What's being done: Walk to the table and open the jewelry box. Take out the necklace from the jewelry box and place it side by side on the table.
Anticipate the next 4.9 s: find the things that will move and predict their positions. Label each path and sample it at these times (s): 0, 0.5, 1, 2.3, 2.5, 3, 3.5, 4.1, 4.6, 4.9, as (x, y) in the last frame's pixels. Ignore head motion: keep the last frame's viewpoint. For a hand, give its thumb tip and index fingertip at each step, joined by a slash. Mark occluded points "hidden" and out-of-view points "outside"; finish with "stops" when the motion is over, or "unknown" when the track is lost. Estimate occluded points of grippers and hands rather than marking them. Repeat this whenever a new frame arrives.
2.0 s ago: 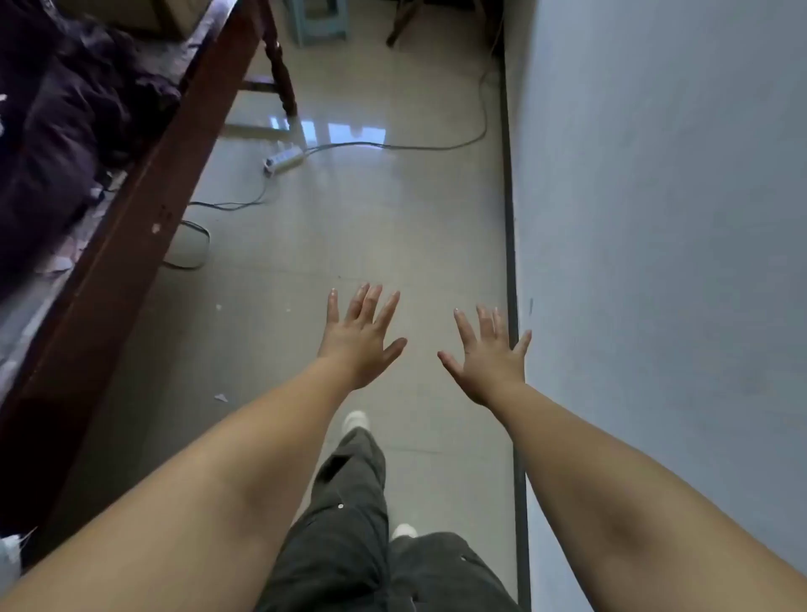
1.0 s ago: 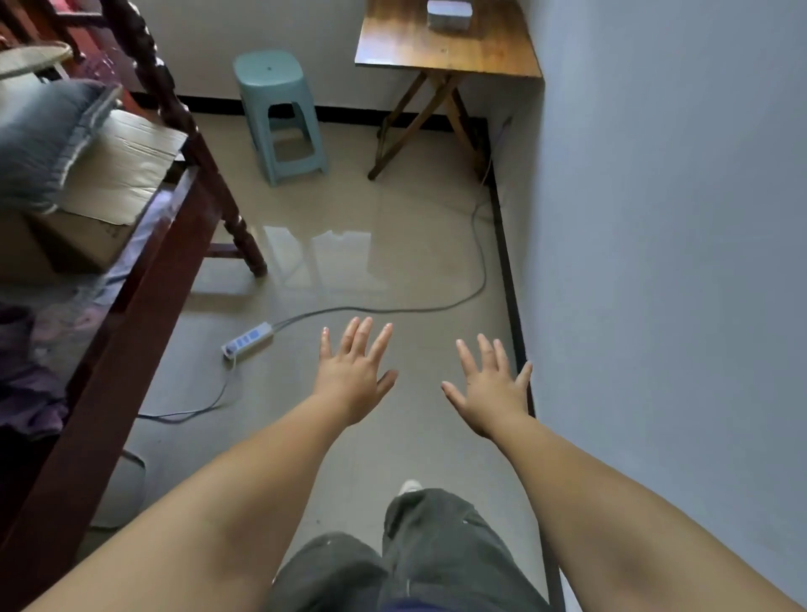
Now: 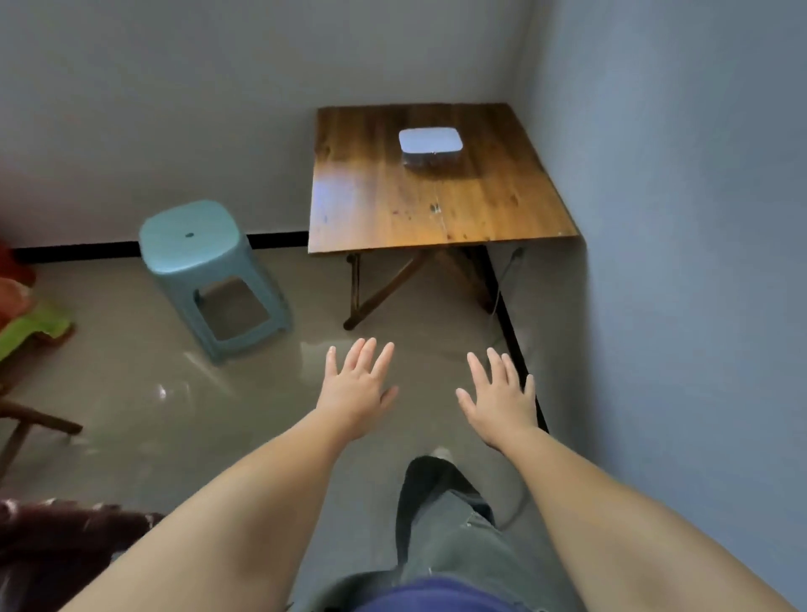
silver necklace with small pale pendant: hidden hidden hidden (411, 137) (407, 145) (406, 141) (406, 138) (405, 71) (372, 152) (369, 161)
left hand: (395, 377)/(387, 336) (421, 199)/(406, 180) (404, 135)/(398, 146) (406, 152)/(402, 147) (406, 152)/(403, 148) (408, 154)/(404, 151) (408, 155)/(402, 153) (408, 106)/(409, 118) (373, 168)/(363, 172) (377, 175)/(371, 179)
right hand: (462, 385)/(474, 349) (468, 201)/(470, 183) (431, 159)/(432, 142) (419, 125)/(414, 129) (407, 149)/(406, 149) (409, 150)/(407, 153) (406, 153)/(405, 158) (413, 88)/(415, 87) (387, 200)/(385, 204) (375, 213)/(375, 219)

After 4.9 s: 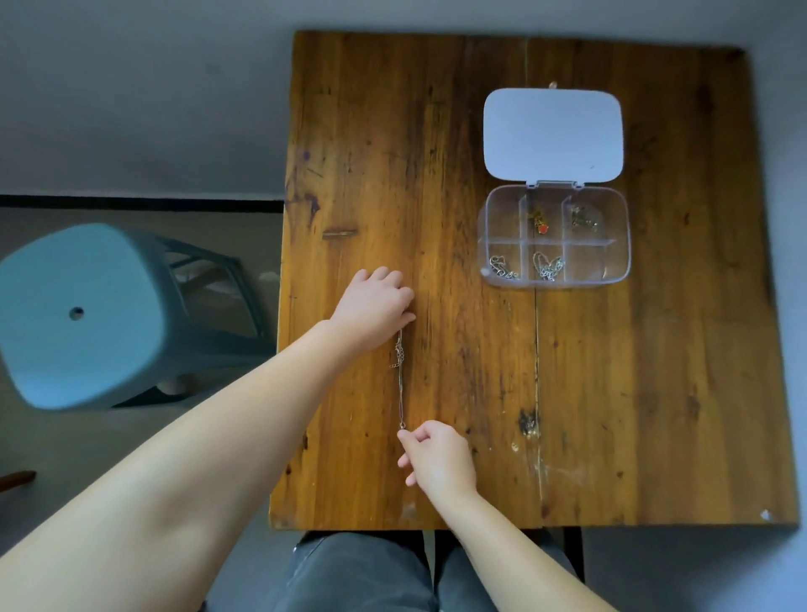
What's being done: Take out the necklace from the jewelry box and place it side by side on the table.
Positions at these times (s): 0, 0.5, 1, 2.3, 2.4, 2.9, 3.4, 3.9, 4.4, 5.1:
silver necklace with small pale pendant: (401, 372) (410, 347) stops
gold necklace with red pendant: (538, 222) (538, 222) hidden (460, 370) (461, 379) stops
thin necklace with flower pendant: (584, 218) (584, 218) (584, 218) (584, 218) (584, 218) (594, 220) (608, 222) (576, 308) (512, 386) (505, 377)
left hand: (415, 308)/(401, 302) (495, 291)/(490, 262) (492, 278)/(490, 270) (459, 305)/(454, 292) (467, 295)/(466, 266) (494, 277)/(487, 275) (523, 272)/(525, 241) (545, 290)/(523, 320) (539, 312)/(517, 323) (494, 286)/(485, 246)
right hand: (402, 426)/(401, 443) (564, 216)/(549, 213) (552, 225)/(557, 233) (469, 401)/(472, 404) (517, 352)/(511, 358) (591, 216)/(574, 213) (612, 214)/(608, 212) (615, 319)/(609, 310) (500, 445)/(503, 449) (505, 267)/(492, 247)

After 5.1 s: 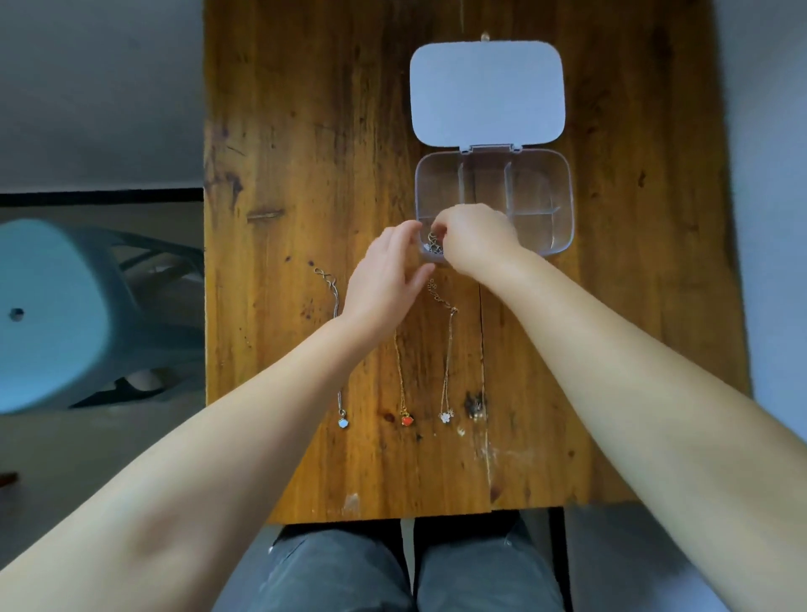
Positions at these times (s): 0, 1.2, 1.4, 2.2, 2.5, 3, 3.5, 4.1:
silver necklace with round white pendant: (434, 241) (546, 326) (532, 351) (524, 371) stops
silver necklace with fan-shaped pendant: (492, 239) (492, 239) (492, 239) (492, 239) (485, 242) (517, 240) (664, 320) (619, 369)
left hand: (430, 263)/(418, 221) (532, 273)/(509, 300) (543, 287)/(517, 298) (449, 263)/(450, 252) (451, 257)/(450, 257) (501, 264)/(501, 221) (607, 266)/(585, 296) (602, 292)/(590, 275)
right hand: (444, 242)/(432, 221) (574, 365)/(571, 368) (542, 421)/(536, 424) (517, 226)/(484, 221) (501, 245)/(492, 258) (515, 236)/(507, 242) (682, 351)/(679, 352) (595, 411)/(598, 422)

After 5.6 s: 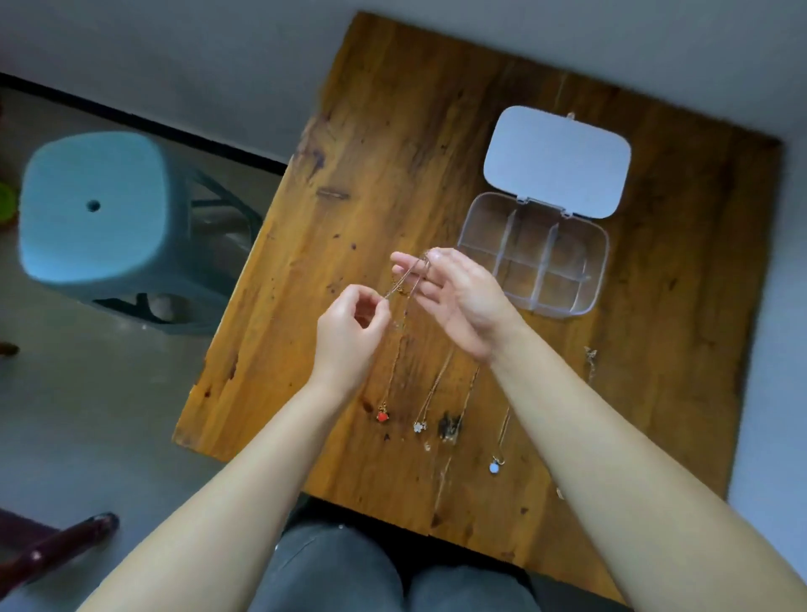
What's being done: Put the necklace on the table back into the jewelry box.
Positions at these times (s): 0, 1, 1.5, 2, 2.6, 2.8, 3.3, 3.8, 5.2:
silver necklace with small pale pendant: (406, 278) (484, 234) stops
gold necklace with red pendant: (396, 360) (396, 360) (394, 367) (514, 246) (523, 241) stops
silver necklace with round white pendant: (502, 435) (502, 435) (502, 435) (502, 435) (502, 435) (502, 435) (509, 397) (563, 294) (475, 271)
left hand: (384, 303)/(383, 310) (412, 323)/(407, 324) (390, 408)/(380, 404) (490, 280)/(474, 278) (520, 241)/(515, 224) (510, 286)/(504, 282) (493, 463)/(511, 446) (535, 358)/(517, 306) (563, 513)/(578, 483)
right hand: (423, 256)/(421, 265) (490, 268)/(465, 266) (402, 331)/(403, 324) (553, 208)/(555, 220) (554, 214)/(554, 206) (565, 274)/(554, 269) (519, 360)/(522, 361) (581, 269)/(582, 279) (587, 368)/(605, 355)

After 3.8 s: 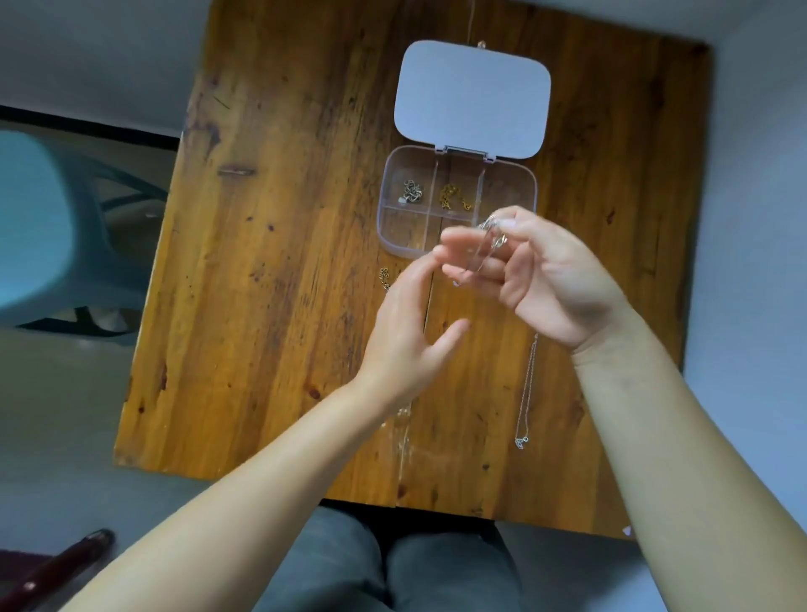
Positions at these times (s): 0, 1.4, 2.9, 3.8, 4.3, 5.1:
thin necklace with flower pendant: (386, 280) (386, 280) (386, 280) (386, 280) (384, 351) (618, 372)
silver necklace with round white pendant: (479, 250) (405, 235) stops
silver necklace with fan-shaped pendant: (527, 385) (527, 385) (592, 228) (450, 242) stops
left hand: (467, 320)/(443, 269) (522, 463)/(534, 432) (520, 280)/(521, 292) (365, 356)/(363, 354) (374, 411)/(366, 407) (599, 448)/(594, 433)
right hand: (494, 220)/(492, 232) (533, 319)/(551, 302) (654, 144)/(654, 153) (403, 302)/(408, 288) (401, 293)/(402, 302) (644, 298)/(621, 296)

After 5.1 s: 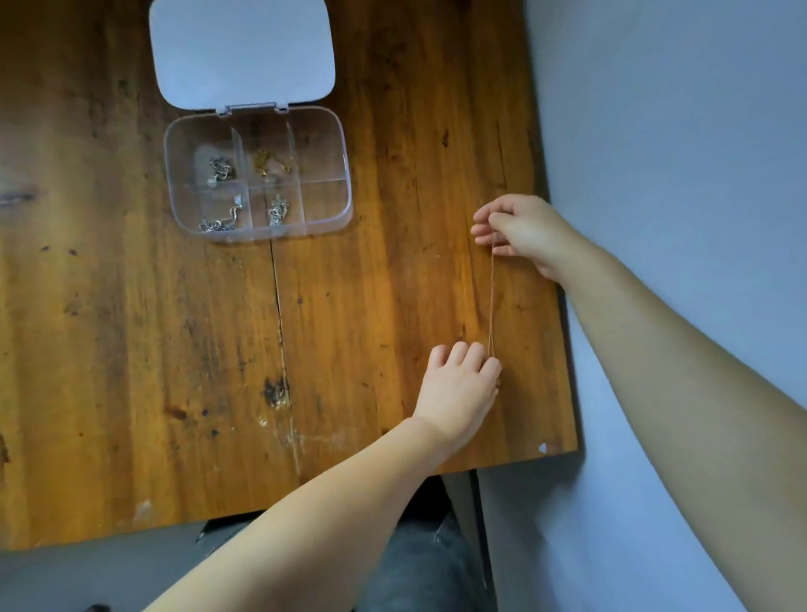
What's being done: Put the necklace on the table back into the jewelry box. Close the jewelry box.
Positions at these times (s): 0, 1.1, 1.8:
clear jewelry box with white lid: (252, 116) (249, 106) (263, 172)
thin necklace with flower pendant: (492, 297) (503, 332) (503, 332)
left hand: (494, 378)/(490, 364) (129, 54)/(137, 50) (173, 198)/(181, 155)
right hand: (492, 214)/(473, 218) (335, 51)/(331, 42) (354, 167)/(343, 141)

